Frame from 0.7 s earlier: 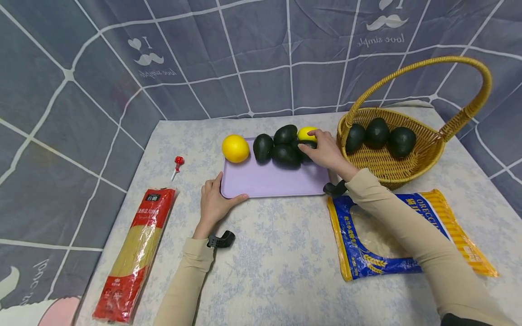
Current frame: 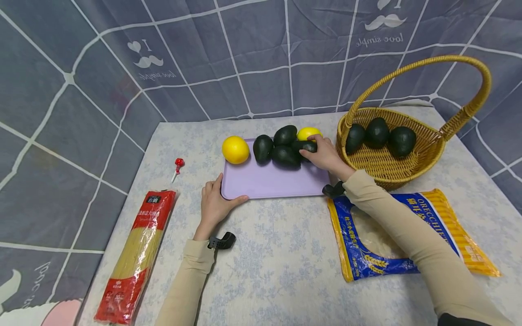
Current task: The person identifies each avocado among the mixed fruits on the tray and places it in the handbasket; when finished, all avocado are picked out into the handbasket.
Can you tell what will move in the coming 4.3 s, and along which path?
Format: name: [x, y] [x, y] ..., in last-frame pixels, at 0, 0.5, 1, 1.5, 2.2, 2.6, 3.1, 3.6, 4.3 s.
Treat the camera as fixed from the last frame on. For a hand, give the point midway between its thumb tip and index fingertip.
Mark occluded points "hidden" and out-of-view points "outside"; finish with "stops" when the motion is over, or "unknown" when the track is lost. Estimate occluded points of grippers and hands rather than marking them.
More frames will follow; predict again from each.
dark green avocado: [306, 149] [307, 149] [306, 157] [309, 168] [317, 176] [333, 164] [370, 138] [394, 126] [389, 133]
right hand: [303, 145] [303, 148] [305, 155] [306, 167] [311, 174] [331, 161] [372, 134] [398, 119] [390, 128]

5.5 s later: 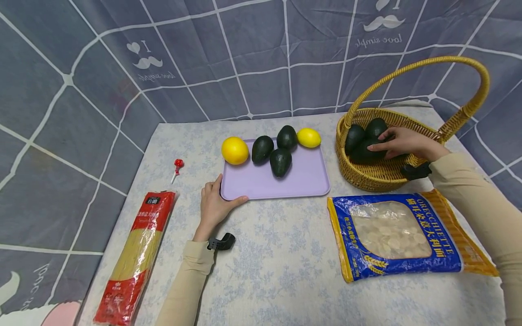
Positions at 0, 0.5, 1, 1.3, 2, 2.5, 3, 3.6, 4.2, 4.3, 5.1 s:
right hand: [372, 144] [373, 144] [375, 143] [380, 140] [390, 130] [381, 132] [337, 145] [296, 144] [283, 149] [282, 149] [276, 151]

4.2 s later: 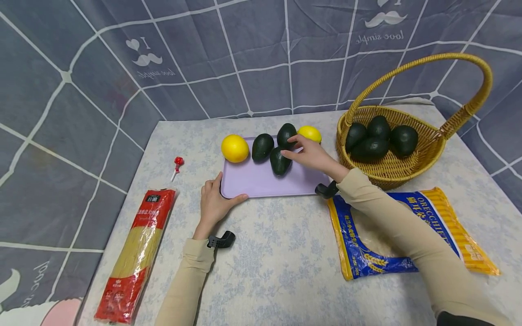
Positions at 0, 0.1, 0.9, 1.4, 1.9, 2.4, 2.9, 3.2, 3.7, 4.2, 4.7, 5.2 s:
dark green avocado: [280, 160] [280, 160] [281, 160] [280, 160] [284, 170] [292, 174] [302, 164] [317, 154] [361, 139] [399, 131] [410, 135] [404, 144]
right hand: [283, 147] [282, 147] [276, 149] [274, 151] [277, 161] [284, 165] [296, 154] [313, 145] [358, 131] [396, 126] [406, 133] [402, 138]

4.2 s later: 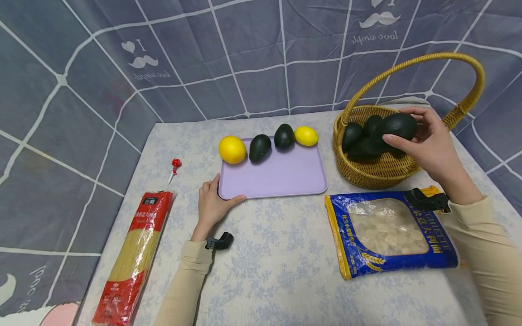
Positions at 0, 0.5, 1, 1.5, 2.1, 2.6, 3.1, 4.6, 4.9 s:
dark green avocado: [394, 129] [405, 134] [400, 143] [395, 154] [392, 159] stops
right hand: [392, 125] [401, 132] [397, 137] [391, 147] [389, 150] [391, 150] [393, 148] [363, 142] [338, 143]

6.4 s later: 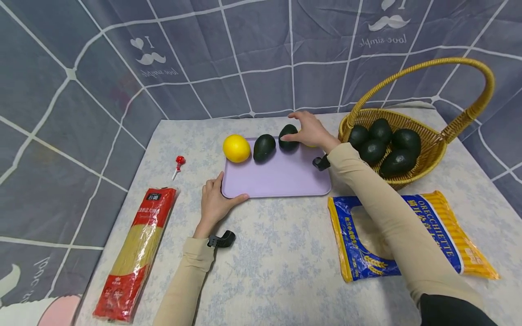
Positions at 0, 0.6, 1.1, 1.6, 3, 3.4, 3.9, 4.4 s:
dark green avocado: [289, 138] [288, 137] [288, 138] [286, 139] [286, 133] [284, 128] [285, 123] [304, 133]
right hand: [283, 127] [280, 132] [281, 138] [280, 140] [277, 135] [274, 129] [274, 123] [294, 133]

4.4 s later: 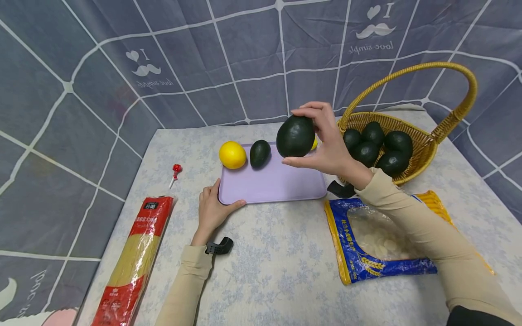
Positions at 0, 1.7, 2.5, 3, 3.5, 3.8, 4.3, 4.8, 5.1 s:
dark green avocado: [295, 137] [384, 140] [387, 137] [387, 141] [382, 145] [379, 147] [378, 148] [376, 152] [376, 153]
right hand: [286, 138] [375, 139] [380, 135] [379, 140] [374, 146] stops

